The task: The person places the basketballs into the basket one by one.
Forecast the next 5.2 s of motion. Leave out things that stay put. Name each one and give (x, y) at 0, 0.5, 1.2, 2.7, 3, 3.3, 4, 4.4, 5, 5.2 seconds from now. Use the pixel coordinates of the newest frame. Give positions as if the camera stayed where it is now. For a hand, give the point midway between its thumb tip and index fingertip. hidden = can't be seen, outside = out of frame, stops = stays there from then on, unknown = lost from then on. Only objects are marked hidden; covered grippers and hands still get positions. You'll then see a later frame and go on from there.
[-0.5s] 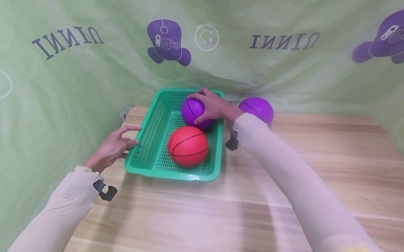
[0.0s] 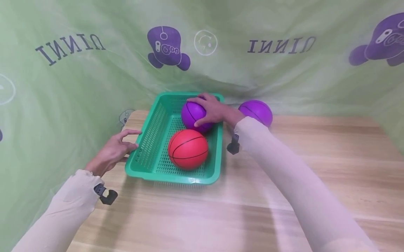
purple basketball: (256, 115) (256, 115) (256, 115) (256, 115) (256, 115) (255, 118) (249, 117) (251, 119) (252, 106) (245, 103)
right hand: (191, 111) (203, 103) (234, 98) (274, 114) (268, 115) (258, 115) (249, 112) (252, 112) (252, 99) (246, 96)

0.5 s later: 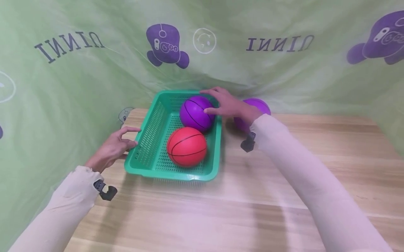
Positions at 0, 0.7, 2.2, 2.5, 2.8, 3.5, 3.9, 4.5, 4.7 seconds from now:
purple basketball: (252, 115) (252, 115) (252, 115) (252, 115) (253, 116) (247, 115) (250, 116) (250, 104) (243, 100)
right hand: (202, 101) (232, 96) (273, 113) (266, 113) (256, 113) (248, 110) (250, 110) (251, 98) (244, 94)

